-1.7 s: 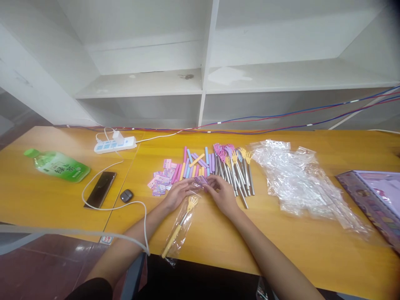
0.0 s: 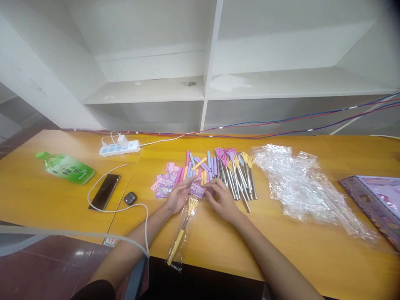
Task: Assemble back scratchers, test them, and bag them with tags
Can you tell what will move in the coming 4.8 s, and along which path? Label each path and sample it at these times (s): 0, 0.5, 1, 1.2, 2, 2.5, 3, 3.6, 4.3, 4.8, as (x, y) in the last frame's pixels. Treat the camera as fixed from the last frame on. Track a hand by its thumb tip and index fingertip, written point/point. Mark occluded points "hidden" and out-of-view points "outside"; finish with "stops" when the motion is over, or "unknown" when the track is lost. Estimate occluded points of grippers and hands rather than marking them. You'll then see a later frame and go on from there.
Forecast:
bagged yellow back scratcher: (184, 228) (187, 228) (183, 231) (184, 230) (191, 217) outside outside stops
small purple tag: (198, 190) (203, 190) (198, 192) (199, 192) (191, 180) outside hidden hidden hidden hidden
telescopic back scratcher with yellow claw: (251, 178) (251, 178) (251, 178) (251, 178) (251, 178) (251, 178) (251, 178) (250, 169) (228, 165) (196, 162)
left hand: (188, 185)/(198, 178) (201, 196)/(201, 177) (198, 190)/(197, 191) (198, 191)/(193, 194) (181, 179)/(184, 180) (188, 183)/(193, 185) (190, 185)/(194, 187) (192, 187)/(194, 190) (188, 186)/(195, 185) (182, 184)/(186, 188)
right hand: (207, 192)/(202, 189) (210, 187)/(205, 186) (204, 196)/(199, 195) (198, 194)/(203, 189) (188, 230)/(191, 230) outside outside (244, 172)/(249, 178) (229, 172)/(227, 171) (200, 166)/(200, 165)

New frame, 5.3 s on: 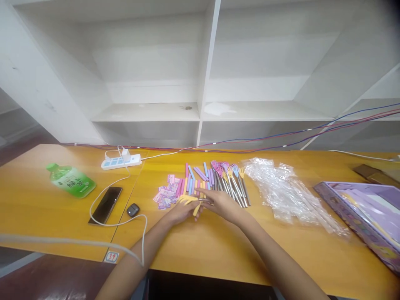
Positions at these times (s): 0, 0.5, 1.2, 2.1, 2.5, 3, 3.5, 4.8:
telescopic back scratcher with yellow claw: (200, 199) (234, 186) (233, 187) (234, 192) (223, 186) (216, 191) (211, 191) (209, 195)
yellow handle grip: (199, 185) (204, 198) (201, 197) (201, 201) (193, 194) (190, 194) (186, 195) (192, 196)
right hand: (202, 202)/(196, 193) (229, 181)/(223, 190) (225, 184)/(219, 191) (223, 192)/(218, 197) (243, 184)/(231, 182) (241, 180)/(234, 184) (235, 182)/(229, 183) (216, 192)/(217, 194)

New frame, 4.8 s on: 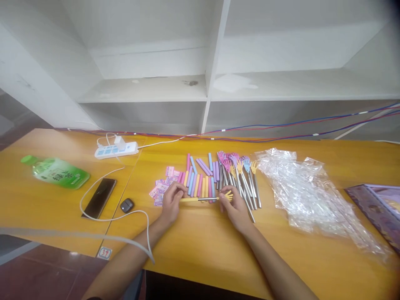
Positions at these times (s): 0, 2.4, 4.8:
telescopic back scratcher with yellow claw: (209, 198) (214, 225) (253, 253)
yellow handle grip: (189, 199) (189, 225) (144, 233)
left hand: (180, 190)/(184, 193) (186, 230)/(183, 223) (142, 227)/(140, 234)
right hand: (220, 192)/(221, 192) (251, 223)/(246, 224) unknown

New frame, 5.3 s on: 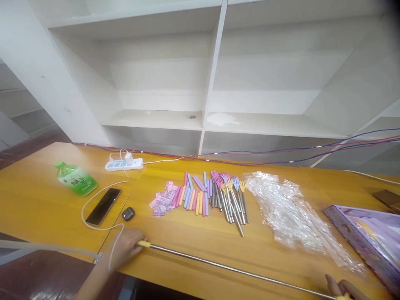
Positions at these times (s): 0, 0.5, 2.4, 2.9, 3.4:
telescopic back scratcher with yellow claw: (241, 272) (239, 252) (241, 260) (237, 256) (218, 235)
yellow handle grip: (143, 243) (162, 238) (146, 237) (146, 239) (189, 237)
left hand: (143, 237)/(139, 245) (170, 239)/(161, 241) (148, 238)/(146, 237) (148, 240)/(148, 238) (186, 242)/(182, 242)

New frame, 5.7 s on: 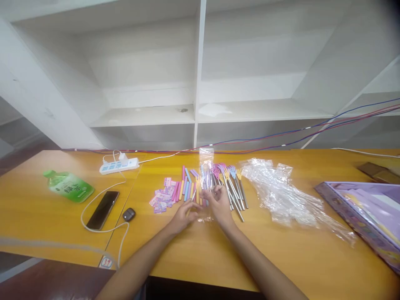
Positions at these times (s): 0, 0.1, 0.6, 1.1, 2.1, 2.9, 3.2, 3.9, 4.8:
telescopic back scratcher with yellow claw: (194, 193) (195, 195) (197, 197) (204, 200) (203, 198) (197, 203) (187, 190) (175, 189) (175, 189)
yellow handle grip: hidden hidden hidden hidden (218, 203) (209, 197) (206, 195) (188, 201) (186, 201)
clear plastic sleeve bag: (206, 179) (196, 185) (208, 214) (151, 181) (156, 183) (167, 188) (154, 182) (171, 185) (171, 186)
left hand: (199, 213)/(202, 212) (202, 214)/(200, 213) (202, 214)/(199, 217) (175, 190)/(174, 193) (180, 191)/(181, 190) (193, 202)/(194, 201) (177, 188)/(176, 189) (197, 207)/(194, 199) (189, 199)/(191, 197)
right hand: (209, 189)/(214, 192) (213, 188)/(210, 193) (199, 196)/(197, 199) (207, 202)/(202, 201) (208, 200)/(204, 205) (202, 205)/(199, 203) (209, 199)/(206, 199) (197, 205)/(195, 205) (199, 210)/(195, 202)

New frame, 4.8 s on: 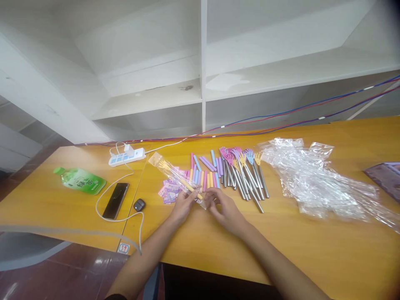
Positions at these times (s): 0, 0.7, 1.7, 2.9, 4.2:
telescopic back scratcher with yellow claw: (181, 180) (187, 180) (187, 182) (196, 180) (204, 209)
yellow handle grip: (194, 193) (196, 193) (197, 196) (202, 197) (202, 230)
clear plastic sleeve bag: (177, 178) (183, 176) (183, 178) (194, 176) (204, 207)
left hand: (197, 190)/(199, 188) (204, 198)/(206, 196) (210, 208)/(207, 205) (209, 212)/(207, 220) (173, 188)/(175, 177)
right hand: (209, 203)/(204, 194) (207, 201)/(205, 203) (204, 201)/(209, 206) (205, 203)/(206, 218) (199, 204)/(203, 213)

